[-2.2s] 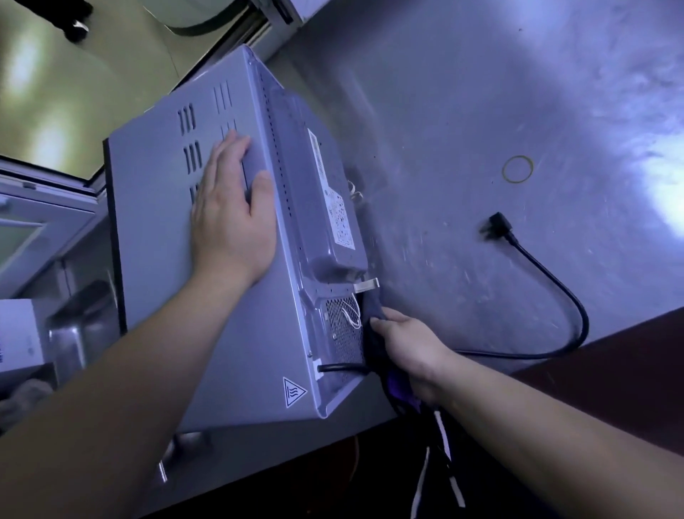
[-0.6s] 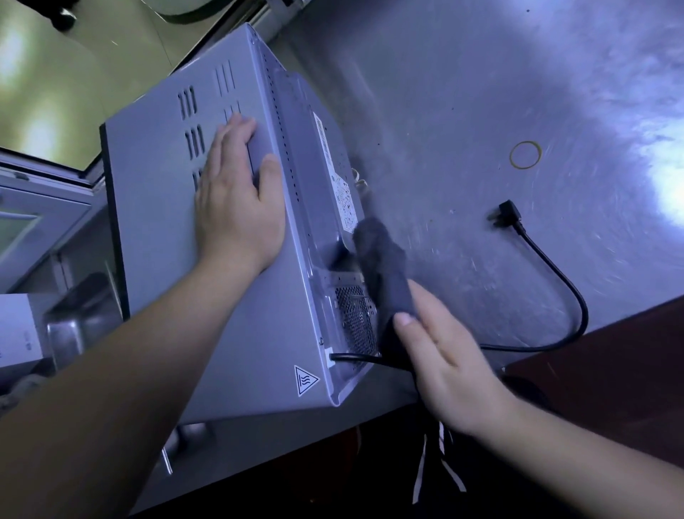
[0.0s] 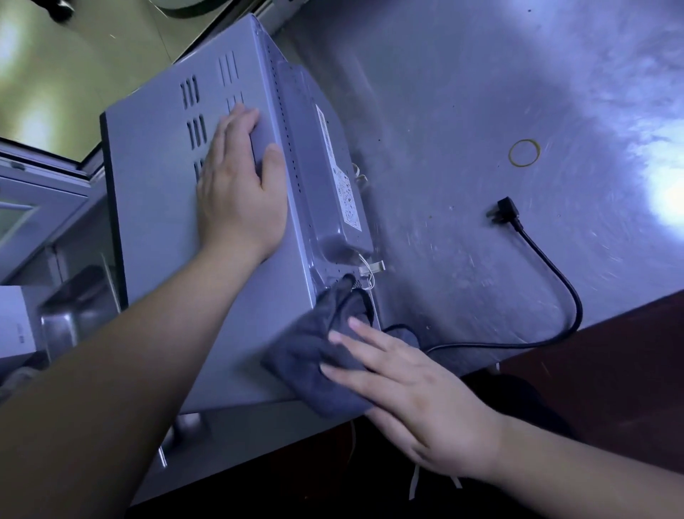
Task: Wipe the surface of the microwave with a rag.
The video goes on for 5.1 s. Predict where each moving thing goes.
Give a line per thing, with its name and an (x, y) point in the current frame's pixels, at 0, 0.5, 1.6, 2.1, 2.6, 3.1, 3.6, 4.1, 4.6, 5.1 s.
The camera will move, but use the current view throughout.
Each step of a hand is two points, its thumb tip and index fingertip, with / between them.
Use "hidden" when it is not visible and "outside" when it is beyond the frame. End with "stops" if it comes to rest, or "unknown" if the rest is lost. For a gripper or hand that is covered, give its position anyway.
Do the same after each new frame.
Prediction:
dark gray and purple rag: (321, 353) (370, 307) (372, 267) (342, 263) (321, 227) (390, 286) (408, 303) (371, 233) (327, 182) (353, 186)
right hand: (364, 395)/(330, 356) (381, 333)/(362, 312) (371, 286)/(372, 296) (351, 288)/(357, 303) (347, 249)/(332, 236) (388, 260)/(372, 260) (415, 279)/(402, 283) (368, 207)/(353, 193) (335, 198)/(324, 161) (356, 170)/(348, 151)

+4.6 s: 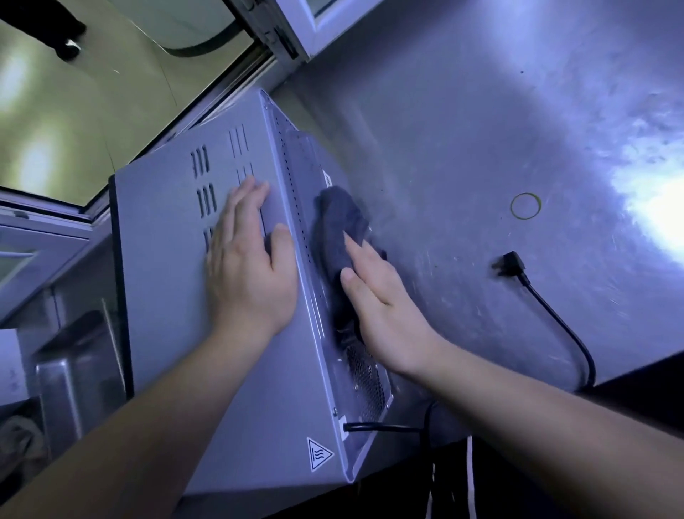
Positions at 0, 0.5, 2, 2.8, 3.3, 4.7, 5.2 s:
dark gray and purple rag: (337, 251) (360, 244) (334, 171) (282, 116) (316, 230) (375, 264) (392, 299)
right hand: (345, 269)/(333, 230) (363, 230)/(354, 209) (335, 145)/(326, 171) (280, 96)/(271, 101) (327, 270)/(303, 234) (373, 246)/(365, 242) (382, 266)/(379, 285)

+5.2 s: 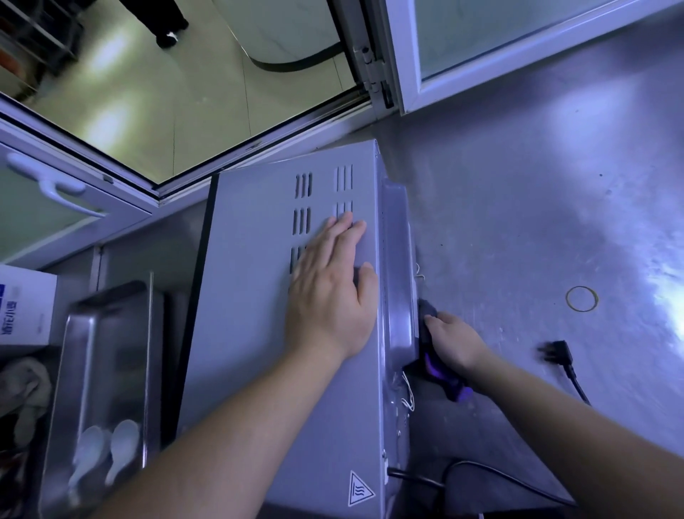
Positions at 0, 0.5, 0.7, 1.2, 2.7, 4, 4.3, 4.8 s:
silver microwave oven: (303, 332) (303, 332) (303, 332) (298, 329) (298, 342) (329, 303) (325, 304) (327, 298)
dark gray and purple rag: (436, 353) (442, 353) (408, 394) (376, 396) (421, 355) (386, 187) (391, 194) (385, 264)
left hand: (358, 263)/(356, 224) (357, 268)/(359, 221) (313, 274)/(327, 235) (206, 352)/(194, 307) (174, 346)/(178, 297) (229, 391)/(196, 360) (226, 391)/(190, 358) (221, 380)/(186, 348)
right hand: (433, 318)/(426, 336) (454, 316)/(453, 342) (415, 375)/(418, 396) (353, 432)/(384, 394) (406, 393)/(417, 360) (399, 232)/(391, 204) (402, 232)/(392, 206) (383, 287)/(385, 272)

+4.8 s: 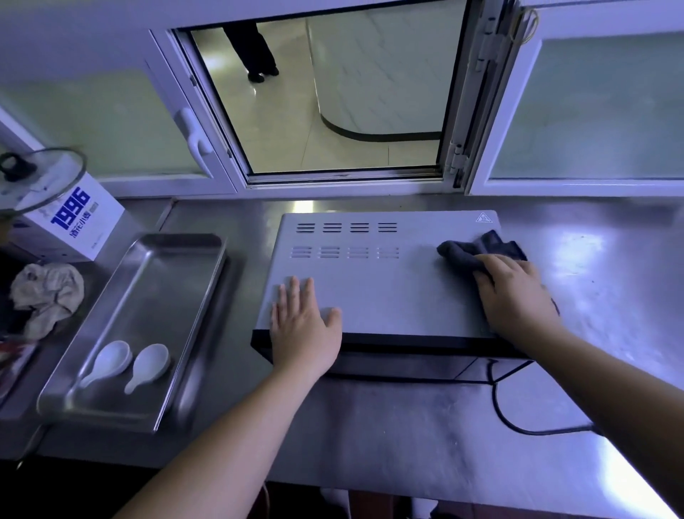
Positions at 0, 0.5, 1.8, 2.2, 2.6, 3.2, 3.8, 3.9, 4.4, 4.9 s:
dark gray and purple rag: (481, 259) (292, 285) (260, 271) (282, 243) (276, 233) (259, 310) (275, 270) (279, 251) (288, 260) (271, 321)
left hand: (330, 305)/(304, 277) (288, 290)/(283, 260) (257, 269)/(257, 250) (273, 244)/(288, 227) (269, 249)/(278, 233) (247, 336)/(255, 313) (266, 279)/(275, 263) (269, 258)/(281, 247) (280, 247)/(291, 238) (267, 323)/(272, 305)
right hand: (479, 270)/(473, 267) (294, 256)/(286, 258) (312, 250)/(320, 228) stops

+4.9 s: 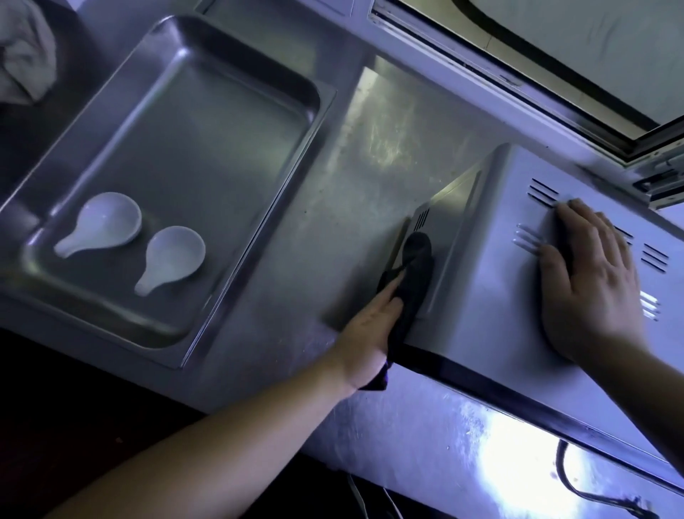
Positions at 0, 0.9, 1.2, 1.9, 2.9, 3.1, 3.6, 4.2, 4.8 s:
dark gray and purple rag: (404, 300) (375, 327) (391, 282) (467, 178) (387, 339) (374, 338) (394, 357) (428, 381) outside
left hand: (397, 302)/(409, 275) (379, 305)/(383, 293) (399, 255)/(407, 253) (467, 164)/(490, 163) (385, 316)/(391, 300) (384, 302)/(391, 311) (406, 310)/(414, 326) (442, 343)/(460, 329) outside
right hand: (551, 247)/(565, 208) (551, 248)/(565, 211) (553, 248)/(566, 209) (551, 248)/(567, 206) (559, 248)/(569, 206) (559, 249)/(567, 208) (554, 246)/(564, 210) (562, 278)/(537, 278) outside

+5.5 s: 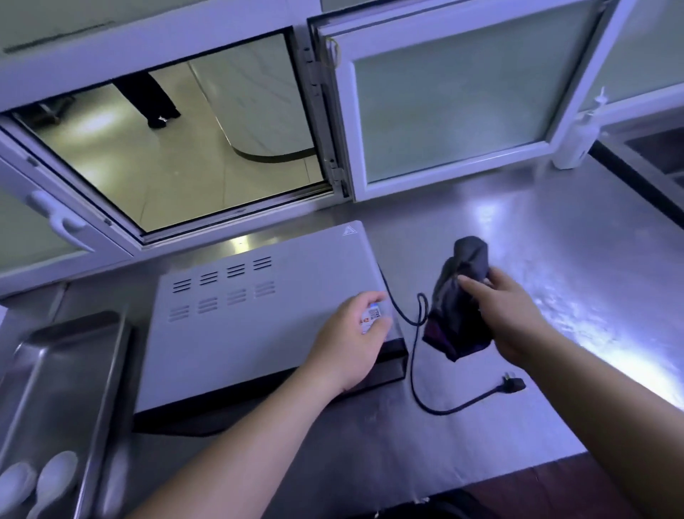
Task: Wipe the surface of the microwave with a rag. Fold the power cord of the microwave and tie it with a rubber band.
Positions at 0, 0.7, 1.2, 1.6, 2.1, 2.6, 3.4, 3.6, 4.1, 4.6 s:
dark gray and purple rag: (460, 302) (570, 362) (564, 369) (582, 378) stops
black power cord with plug: (414, 375) (414, 375) (414, 375) (419, 367) (418, 342) (432, 302) (454, 259) (454, 257) (436, 270) (447, 260)
left hand: (384, 316)/(387, 294) (418, 333)/(424, 321) (422, 339)/(428, 333) (426, 354)/(433, 348) (407, 360)/(418, 355) (414, 322)/(423, 308) (444, 300)/(432, 252) (444, 288)/(431, 250) (420, 285)/(408, 262) (435, 285)/(419, 265)
right hand: (459, 279)/(457, 273) (566, 349)/(560, 338) (563, 361)/(557, 347) (498, 399)/(481, 389) (497, 410)/(489, 408) (501, 344)/(497, 349) (526, 285)/(517, 284) (525, 283)/(517, 282) (515, 283)/(508, 280) (517, 270)/(511, 269)

